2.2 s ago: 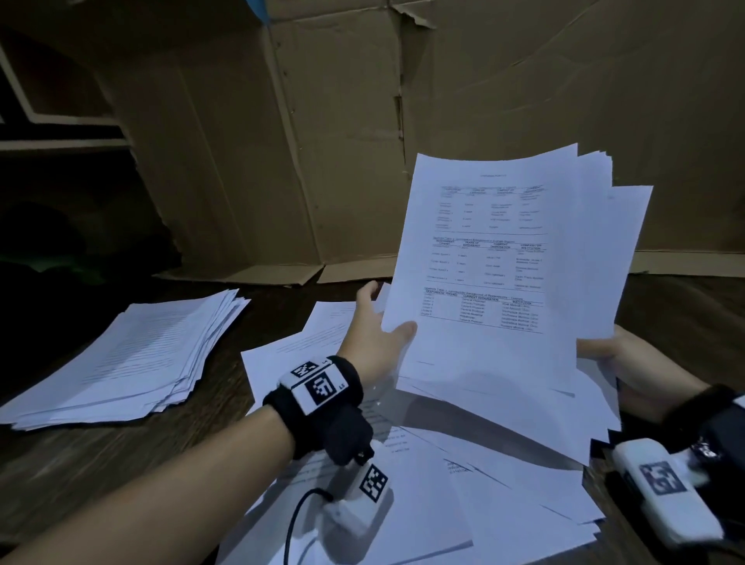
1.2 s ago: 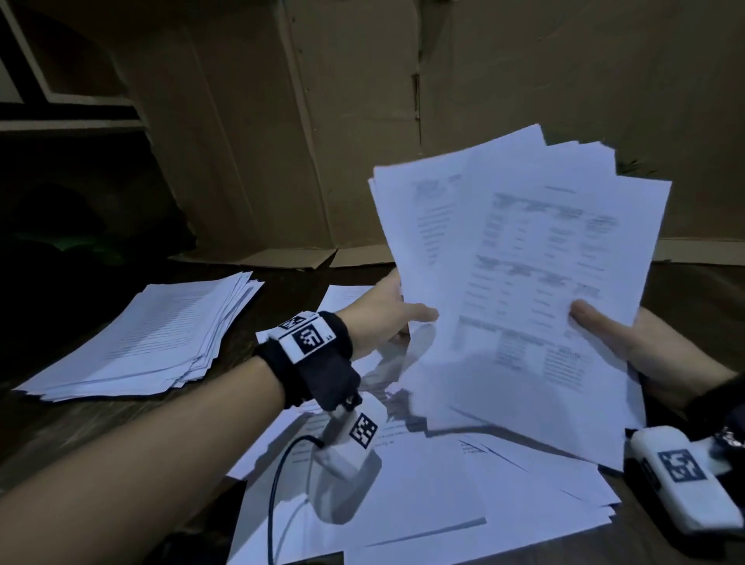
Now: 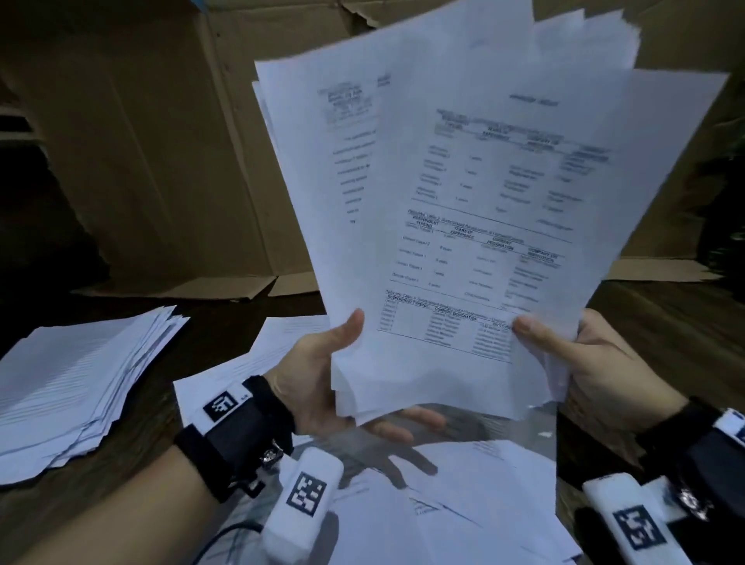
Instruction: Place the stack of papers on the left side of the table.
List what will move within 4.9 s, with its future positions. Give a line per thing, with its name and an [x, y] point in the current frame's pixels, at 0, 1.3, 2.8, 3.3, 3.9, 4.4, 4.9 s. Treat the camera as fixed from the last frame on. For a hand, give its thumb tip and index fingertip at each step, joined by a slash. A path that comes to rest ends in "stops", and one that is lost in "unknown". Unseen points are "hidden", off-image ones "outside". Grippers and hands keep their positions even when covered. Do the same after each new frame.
stack of printed papers: [477, 215] [492, 272] hidden hidden [492, 261] [494, 256] [485, 290]
sheet with screenshot: outside outside outside outside [242, 516] [176, 440] [248, 255]
left hand: [375, 314]/[443, 344] [339, 305]/[426, 351] unknown
right hand: [522, 320]/[495, 306] [632, 281]/[563, 286] unknown

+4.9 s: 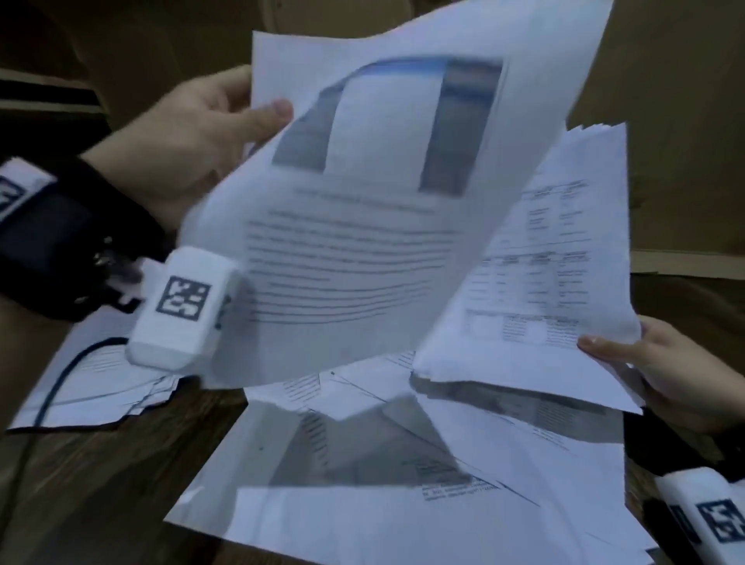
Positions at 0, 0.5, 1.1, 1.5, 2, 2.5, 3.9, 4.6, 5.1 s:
stack of printed papers: [553, 274] [533, 263] [493, 327] [496, 344] [522, 297] [627, 225] [539, 306] [526, 309] [498, 312]
sheet with screenshot: [372, 210] [460, 346] [476, 333] [485, 342] [510, 288] [628, 222] [522, 304] hidden hidden
sheet with long table: hidden hidden hidden hidden hidden [508, 392] [315, 208] [515, 288] [494, 296]
left hand: [294, 109]/[319, 85] [396, 225]/[377, 236] [368, 220]/[366, 241] [394, 215]/[381, 235] [434, 287]/[434, 271] [390, 311]/[377, 326] [278, 267]/[292, 276] [456, 341]/[425, 304] [438, 320]/[443, 283]
right hand: [580, 335]/[558, 315] [562, 360]/[526, 344] [564, 397]/[525, 375] [558, 345]/[525, 341] [580, 323]/[543, 306] [652, 276]/[632, 247] [585, 348]/[561, 312] [581, 340]/[550, 326] [589, 316]/[549, 299]

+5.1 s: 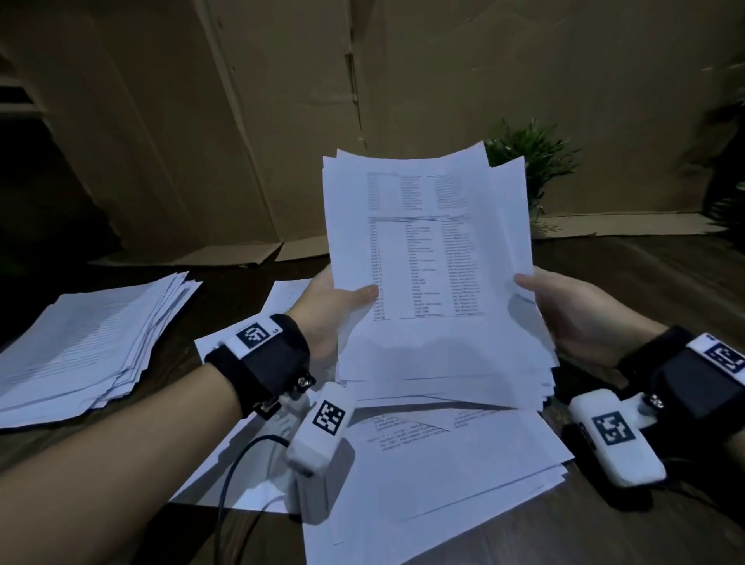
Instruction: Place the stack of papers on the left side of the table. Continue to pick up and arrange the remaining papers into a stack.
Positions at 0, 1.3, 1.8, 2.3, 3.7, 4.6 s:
stack of printed papers: [433, 280] [423, 245] hidden hidden [78, 343] [78, 343]
sheet with long table: [428, 266] [410, 234] hidden hidden [73, 338] [73, 338]
bundle of text pages: hidden hidden [428, 318] [428, 318] [428, 318] [435, 281]
left hand: [379, 291]/[384, 258] [370, 299]/[384, 274] unknown
right hand: [510, 276]/[478, 264] [497, 315]/[471, 279] unknown

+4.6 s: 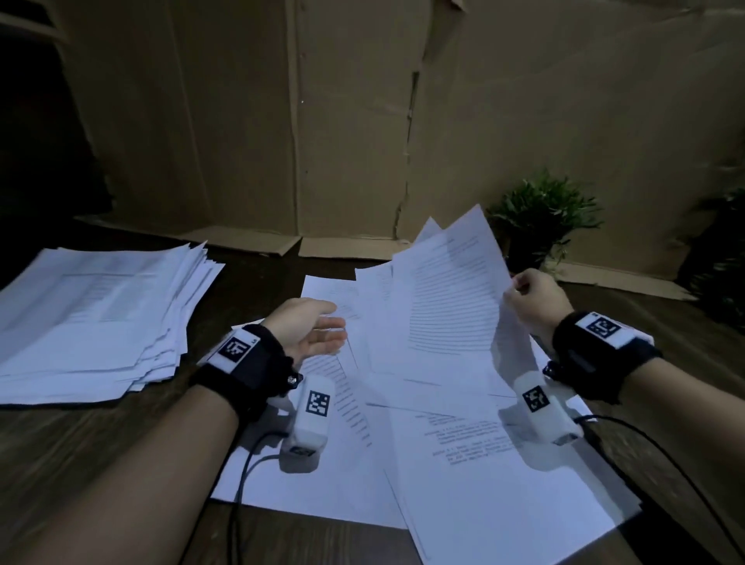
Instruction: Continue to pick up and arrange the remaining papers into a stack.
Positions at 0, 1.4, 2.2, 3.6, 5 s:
bundle of text pages: [452, 303] [304, 254] [362, 324] [345, 313] [308, 291]
sheet of text: hidden [441, 326] [381, 317] [352, 313] hidden
sheet of text: hidden [486, 387] [486, 387] [532, 219] [331, 285]
left hand: [338, 307]/[336, 311] [293, 291]/[303, 287] [329, 299]/[341, 294] [306, 313]/[311, 301] [286, 304]/[295, 291]
right hand: [510, 288]/[510, 293] [487, 341]/[500, 336] [437, 322]/[429, 329] [598, 229]/[591, 229] [599, 231]/[591, 228]

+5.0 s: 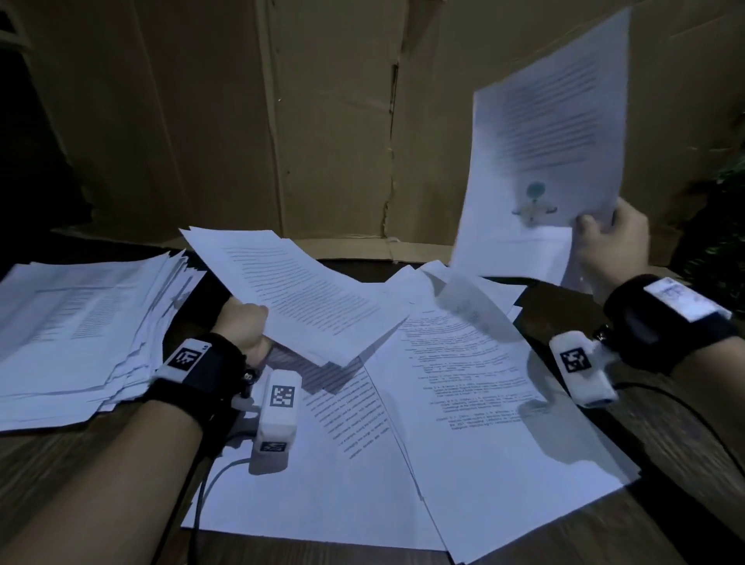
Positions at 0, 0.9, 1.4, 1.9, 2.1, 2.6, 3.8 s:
bundle of text pages: [297, 294] [296, 309] [287, 307] [299, 302] [355, 324] [354, 340] [299, 284]
sheet with colored diagram: [541, 163] [314, 307] [293, 306] [311, 304] [361, 326] [360, 342] hidden
sheet with reference list: [477, 396] [477, 396] [465, 399] [514, 274] [500, 250] [495, 230] [317, 278]
left hand: [268, 310]/[278, 296] [271, 309]/[276, 299] [248, 321]/[246, 309] [260, 323]/[263, 306] [307, 323]/[321, 303] [301, 335]/[315, 313] [267, 315]/[264, 319]
right hand: [585, 220]/[578, 218] [491, 310]/[504, 320] [504, 371]/[518, 365] [591, 270]/[583, 272] [568, 248]/[560, 244] [562, 257]/[554, 254] [514, 346]/[529, 361]

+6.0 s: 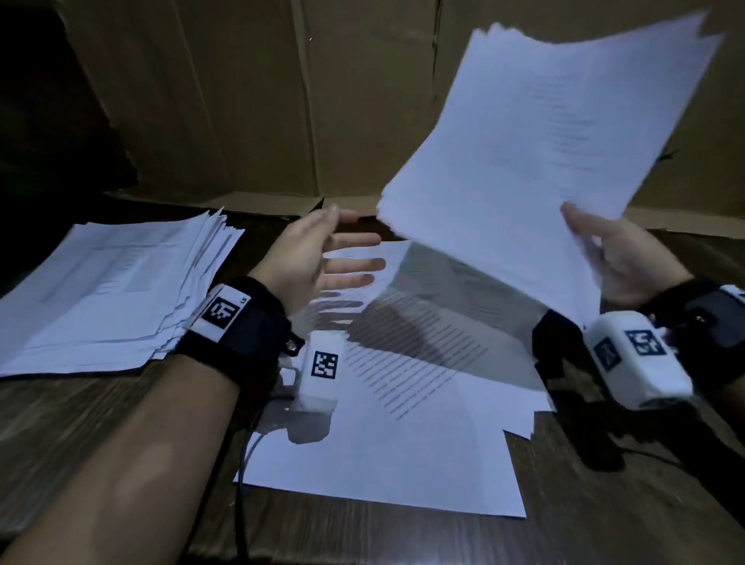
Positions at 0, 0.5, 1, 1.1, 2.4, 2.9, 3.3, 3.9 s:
bundle of text pages: [547, 163] [589, 170] [628, 176] [586, 194] [479, 295] [638, 166] [635, 171] [619, 180]
sheet with short lines of text: [553, 157] [617, 159] [670, 161] [625, 180] hidden hidden hidden hidden
sheet of dense text: [402, 355] [402, 355] [388, 328] [396, 284] [480, 261] [650, 155] [646, 159] [627, 168]
sheet of text: hidden [383, 258] [383, 258] [383, 258] [383, 258] [383, 258] [392, 308] [365, 291]
left hand: [336, 207]/[359, 221] [311, 254]/[295, 258] [301, 265]/[306, 246] [298, 203]/[302, 169] [382, 159]/[374, 154] [333, 299]/[308, 292] [350, 314]/[312, 300] [303, 265]/[304, 262]

